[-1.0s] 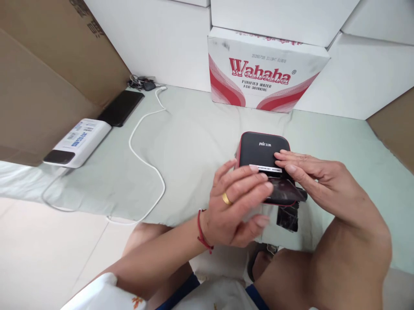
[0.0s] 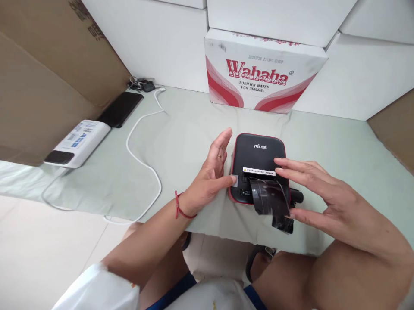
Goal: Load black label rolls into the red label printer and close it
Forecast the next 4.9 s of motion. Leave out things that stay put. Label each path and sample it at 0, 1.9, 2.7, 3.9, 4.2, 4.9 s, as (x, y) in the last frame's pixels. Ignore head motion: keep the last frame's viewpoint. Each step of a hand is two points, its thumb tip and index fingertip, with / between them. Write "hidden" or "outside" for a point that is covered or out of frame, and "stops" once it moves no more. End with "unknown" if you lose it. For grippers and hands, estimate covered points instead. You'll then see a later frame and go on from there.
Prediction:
black label roll: (287, 212) (287, 212) hidden (266, 158) (265, 180) (263, 189)
left hand: (242, 181)/(231, 131) (234, 175)/(234, 157) (234, 173)/(231, 159) (250, 156)/(267, 155) (249, 184)/(265, 182) (258, 212)/(268, 214)
right hand: (284, 205)/(272, 173) (352, 254)/(324, 220) unknown

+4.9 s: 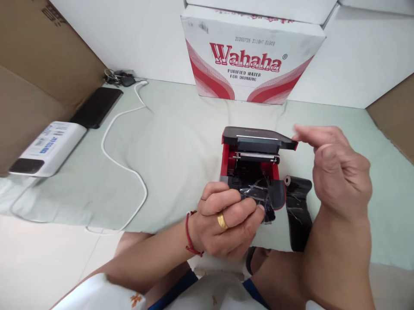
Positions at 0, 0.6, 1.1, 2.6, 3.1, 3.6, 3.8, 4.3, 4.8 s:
black label roll: (300, 202) (300, 202) (300, 202) (300, 202) (300, 202) (300, 202) (300, 202) (304, 193) (284, 183)
black label roll: (255, 191) (259, 181) (259, 181) (253, 176) (274, 162) (290, 152) (291, 197) (294, 204) (294, 204)
left hand: (249, 217)/(261, 219) (236, 217)/(258, 175) (217, 181)/(243, 165) (229, 183)/(222, 131) (231, 183)/(229, 141) (230, 180)/(231, 146) (231, 181)/(231, 147) stops

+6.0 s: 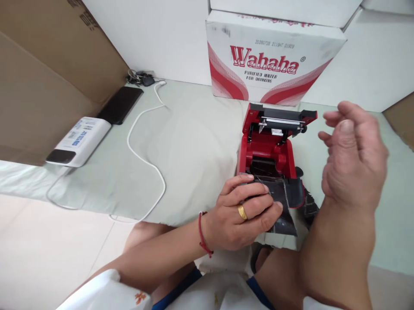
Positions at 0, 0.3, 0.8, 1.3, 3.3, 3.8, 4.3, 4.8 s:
black label roll: (269, 183) (273, 186) (282, 186) stops
black label roll: (309, 203) (309, 203) (309, 203) (309, 203) (309, 203) (307, 187) (368, 175) (271, 166)
left hand: (269, 213)/(281, 209) (279, 224)/(288, 213) (231, 181)/(256, 151) (245, 177)/(254, 157) (246, 174)/(244, 147) (243, 176)/(246, 148) (244, 175)/(245, 150) (252, 219)/(271, 197)

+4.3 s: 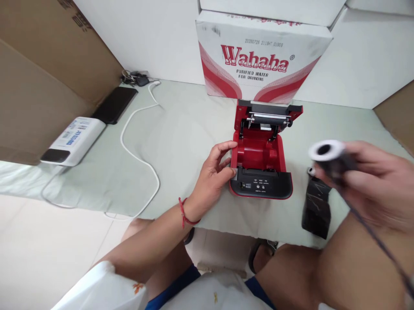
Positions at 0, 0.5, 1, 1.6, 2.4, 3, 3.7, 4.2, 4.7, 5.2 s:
black label roll: (318, 198) (318, 198) (318, 198) (318, 198) (318, 198) (318, 198) (318, 198) (318, 198) (318, 198) (322, 186)
black label roll: (334, 160) (259, 160) (255, 172) (260, 173) (267, 170) (267, 169) (263, 167) (287, 184) (303, 196) (289, 210)
left hand: (235, 170)/(236, 146) (242, 212)/(258, 190) (253, 200)/(266, 199) (265, 205)/(280, 206) (225, 167)/(247, 157) (238, 167)/(226, 123) (240, 174)/(232, 131) (239, 174)/(235, 137) (237, 173)/(237, 137) (236, 174)/(238, 138)
right hand: (346, 175)/(326, 158) (259, 152)/(255, 143) (278, 144)/(272, 144) (305, 130)/(297, 109) (285, 176)/(272, 167) (276, 171)/(268, 158) (279, 159)/(262, 161) unknown

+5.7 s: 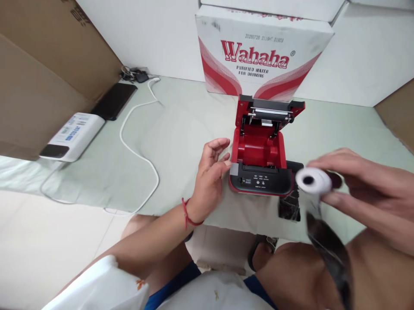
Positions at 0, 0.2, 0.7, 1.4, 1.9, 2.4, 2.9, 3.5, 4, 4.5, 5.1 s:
black label roll: (299, 168) (281, 156) (258, 157) (257, 155) (259, 163) (260, 177) (268, 190) (273, 181) (273, 181) (271, 186) (258, 157)
left hand: (229, 166)/(227, 143) (241, 198)/(243, 161) (253, 214)/(268, 200) (257, 212)/(269, 203) (258, 214)/(271, 203) (261, 211)/(274, 210) (259, 216)/(275, 211) (221, 175)/(241, 149) (234, 169)/(235, 150) (235, 171)/(231, 126) (237, 171)/(237, 134)

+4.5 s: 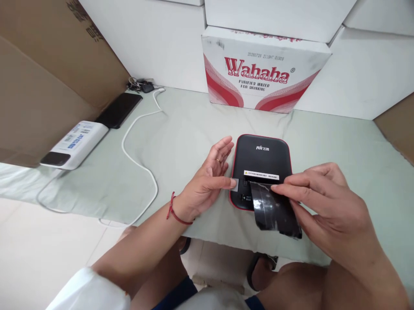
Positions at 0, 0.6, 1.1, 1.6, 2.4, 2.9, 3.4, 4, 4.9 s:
black label roll: (273, 205) (261, 176) (303, 191) (330, 201) (330, 223) stops
black label roll: (290, 223) (290, 223) (290, 223) (290, 223) (299, 196) (291, 174) (262, 168) (262, 185) (265, 179)
left hand: (236, 184)/(233, 138) (238, 185)/(238, 147) (241, 182)/(239, 150) (241, 181)/(237, 153) (239, 181)/(236, 153) (240, 178)/(238, 159) (254, 225)/(267, 203) (244, 219)/(271, 222) (233, 190)/(253, 162)
right hand: (288, 190)/(271, 192) (282, 179)/(262, 180) unknown

